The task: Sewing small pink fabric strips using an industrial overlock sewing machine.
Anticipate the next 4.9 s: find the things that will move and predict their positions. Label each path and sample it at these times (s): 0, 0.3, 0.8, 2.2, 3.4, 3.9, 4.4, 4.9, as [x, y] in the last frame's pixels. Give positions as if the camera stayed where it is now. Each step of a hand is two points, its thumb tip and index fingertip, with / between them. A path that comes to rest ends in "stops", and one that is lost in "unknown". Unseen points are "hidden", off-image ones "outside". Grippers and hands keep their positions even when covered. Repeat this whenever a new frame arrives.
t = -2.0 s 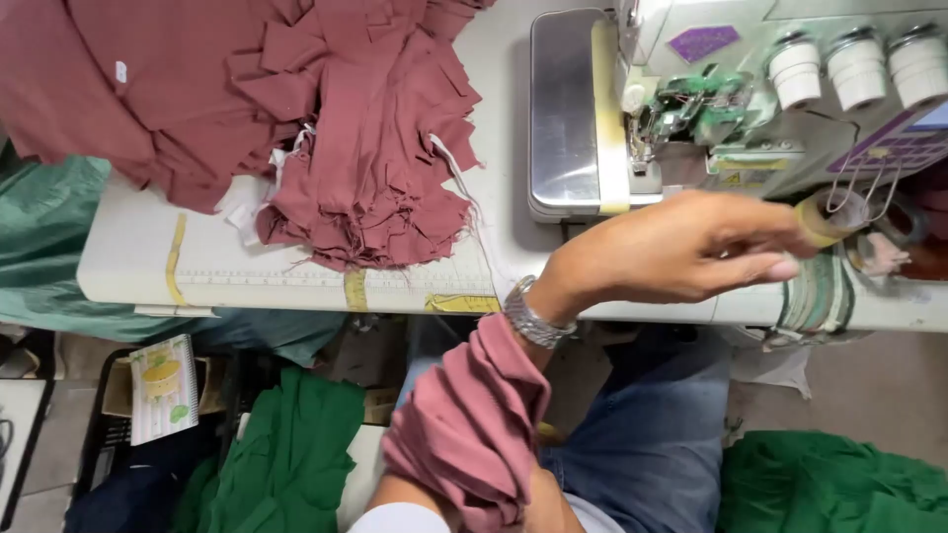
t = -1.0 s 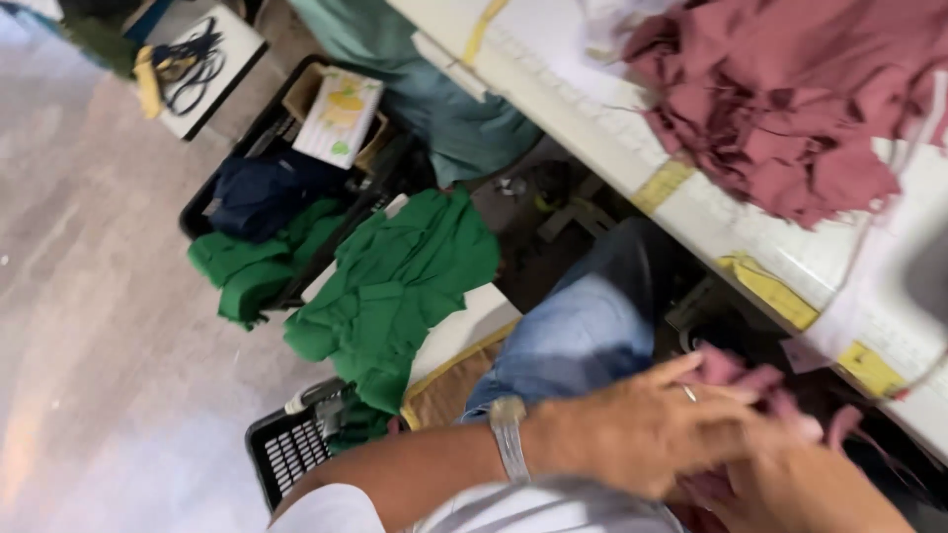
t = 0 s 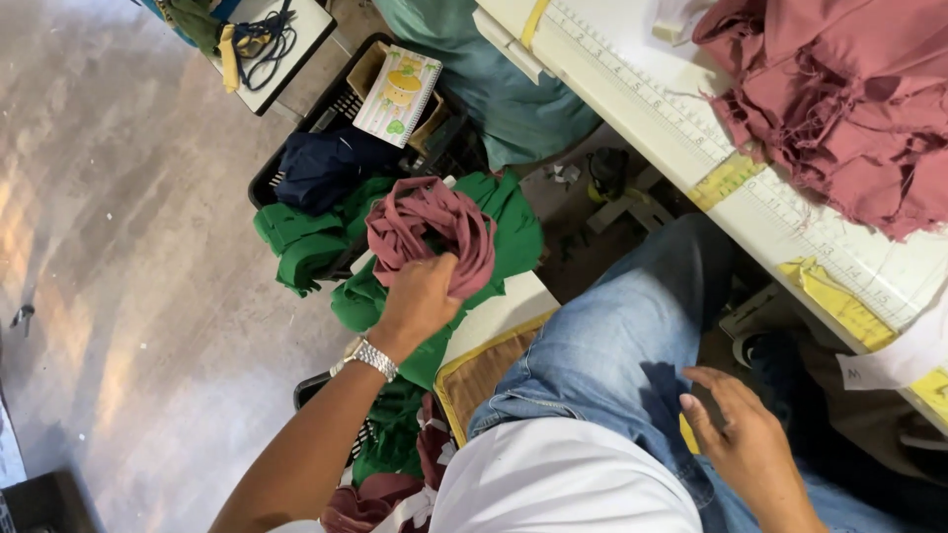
bundle of pink fabric loops: [430, 234] [467, 270] [488, 306] [647, 332] stops
left hand: [445, 288]/[446, 293] [494, 341]/[501, 322] [509, 347]/[507, 320] outside outside outside outside outside
right hand: [686, 402]/[684, 375] [685, 427]/[683, 403] [686, 426]/[686, 404] outside outside outside outside outside

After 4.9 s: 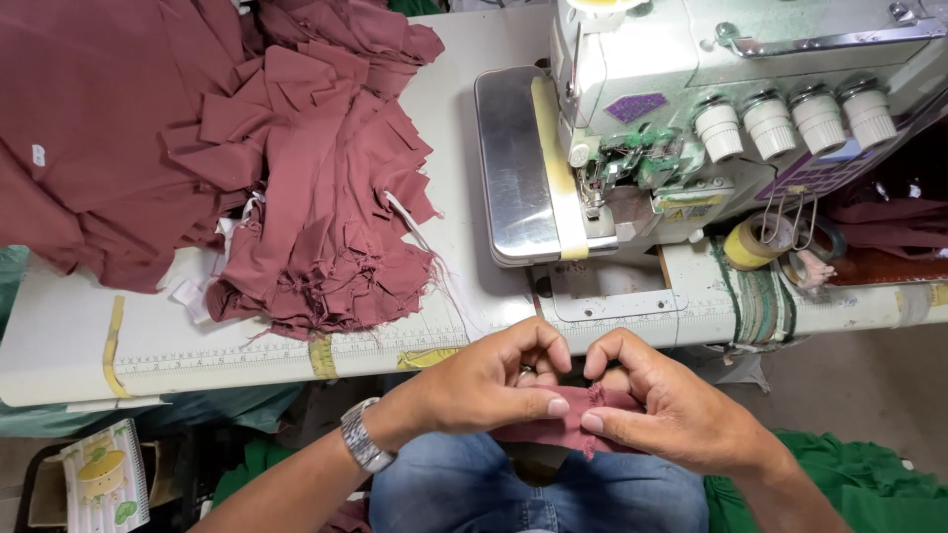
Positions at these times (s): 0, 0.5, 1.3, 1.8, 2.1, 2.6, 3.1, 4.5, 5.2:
pink fabric strip loop: [570, 417] [565, 388] [577, 264] [591, 294] [588, 295] [591, 287] [597, 289] [596, 278] [605, 307]
left hand: [563, 405]/[564, 371] [544, 395]/[518, 391] [555, 145]/[550, 130] [553, 254]/[605, 232] [542, 260]/[598, 234] [537, 264]/[599, 230] [549, 267]/[605, 237] [545, 256]/[592, 232] [523, 335]/[548, 335]
right hand: [586, 416]/[592, 385] [582, 407]/[599, 397] [615, 235]/[610, 221] [584, 329]/[571, 321] [585, 340]/[561, 337] [589, 322]/[572, 321] [580, 326]/[571, 317] [588, 315]/[565, 318] [679, 319]/[676, 312]

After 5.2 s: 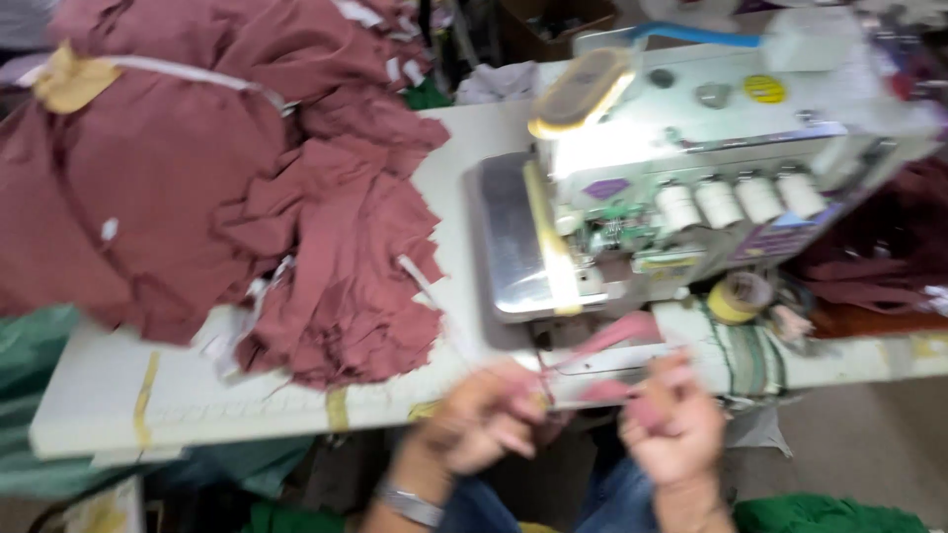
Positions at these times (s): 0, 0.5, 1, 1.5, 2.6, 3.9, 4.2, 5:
pink fabric strip loop: [600, 352] [179, 518] [206, 447] outside [377, 491] [475, 329] [461, 419] [452, 416]
pink fabric strip loop: hidden hidden [290, 240] [565, 470] [585, 463] [575, 320] [593, 349] [590, 349]
left hand: [524, 377]/[547, 378] [308, 380]/[318, 356] [258, 283]/[273, 280] [523, 422]/[533, 420] [550, 450]/[543, 438] [541, 208]/[540, 196] [556, 302]/[592, 292] [554, 315]/[596, 289]
right hand: [671, 364]/[667, 358] [603, 491]/[584, 467] [554, 488]/[538, 474] [564, 429]/[553, 432] [590, 448]/[595, 443] [610, 318]/[610, 304] [586, 377]/[580, 369] [585, 380]/[568, 380]

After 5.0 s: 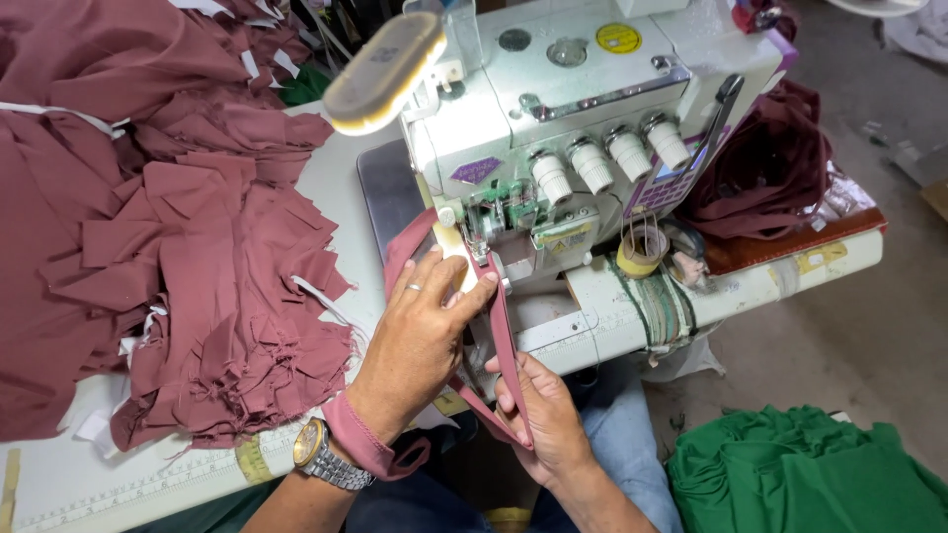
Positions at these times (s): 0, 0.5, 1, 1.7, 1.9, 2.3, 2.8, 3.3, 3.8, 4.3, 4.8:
pink fabric strip loop: [364, 441] [367, 438] [368, 438] [366, 435] [358, 433] [355, 393] [257, 475] outside outside outside outside
pink fabric strip loop: [502, 333] [502, 329] [494, 316] [508, 326] [498, 312] [455, 285] [577, 356] outside outside outside outside
pink fabric strip loop: hidden hidden hidden hidden hidden hidden hidden hidden [449, 496] [480, 450] [476, 472]
left hand: [457, 308]/[492, 273] [455, 311]/[490, 272] [468, 309]/[490, 272] [457, 311]/[492, 276] [465, 302]/[481, 276] [358, 228]/[360, 245] unknown
right hand: [506, 364]/[490, 367] [507, 353]/[492, 356] [495, 312]/[489, 301] [517, 370]/[513, 350] [500, 348]/[486, 343] [455, 319]/[434, 327] [640, 337]/[635, 361] [512, 471]/[494, 459] [467, 437]/[452, 393] [493, 425]/[490, 393] [491, 442]/[493, 440]

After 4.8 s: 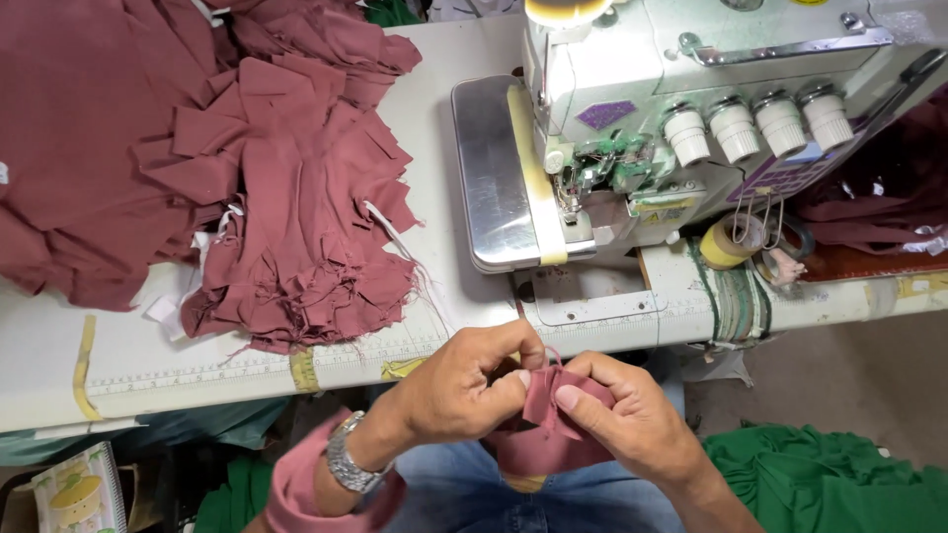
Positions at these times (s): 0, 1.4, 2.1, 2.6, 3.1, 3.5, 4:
pink fabric strip loop: [296, 496] [393, 348] [368, 423] [362, 431] [357, 429] stops
pink fabric strip loop: [314, 456] [415, 352] [393, 434] [392, 444] stops
pink fabric strip loop: [548, 422] [571, 291] [582, 315] [581, 305] [581, 301] [580, 299] [580, 290]
left hand: [526, 375]/[529, 372] [544, 165]/[538, 149] [547, 261]/[600, 245] [529, 276]/[593, 242] stops
right hand: [564, 397]/[562, 396] [612, 250]/[594, 230] [565, 361]/[555, 353] [576, 330]/[556, 330] [578, 324]/[557, 323] [578, 315]/[558, 311] [584, 314]/[553, 323]

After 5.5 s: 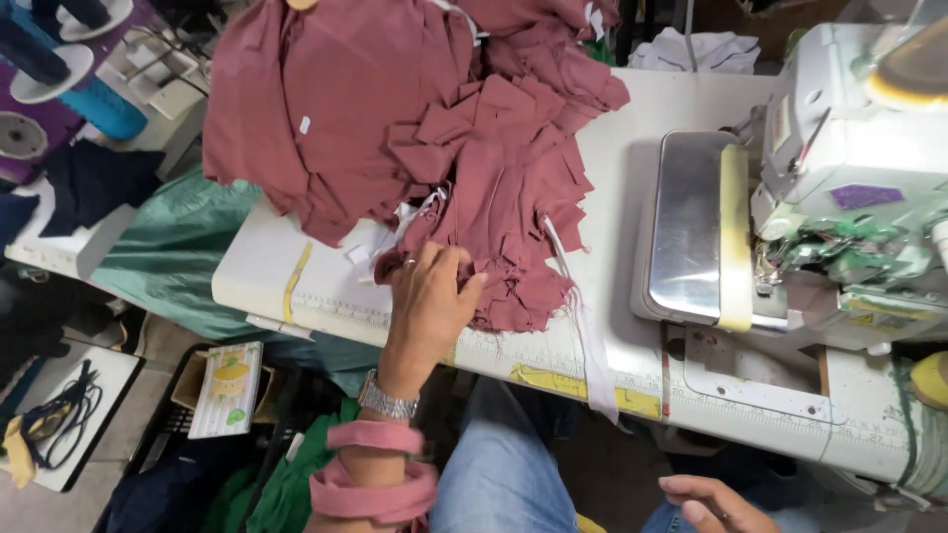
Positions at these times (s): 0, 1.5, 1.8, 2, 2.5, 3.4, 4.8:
pink fabric strip loop: [370, 496] hidden hidden hidden [449, 389] [524, 412] [509, 389]
pink fabric strip loop: [378, 481] hidden hidden hidden [465, 387] [537, 402] hidden
pink fabric strip loop: [373, 437] hidden hidden hidden hidden [556, 381] hidden
pink fabric strip loop: hidden hidden [700, 453] [715, 480] [706, 431] [759, 348] [753, 356]
right hand: [686, 499]/[664, 485] [735, 417]/[727, 416] [713, 463]/[694, 455] [727, 472]/[716, 467] [734, 446]/[737, 443] [784, 357]/[755, 341] [727, 380]/[708, 372]

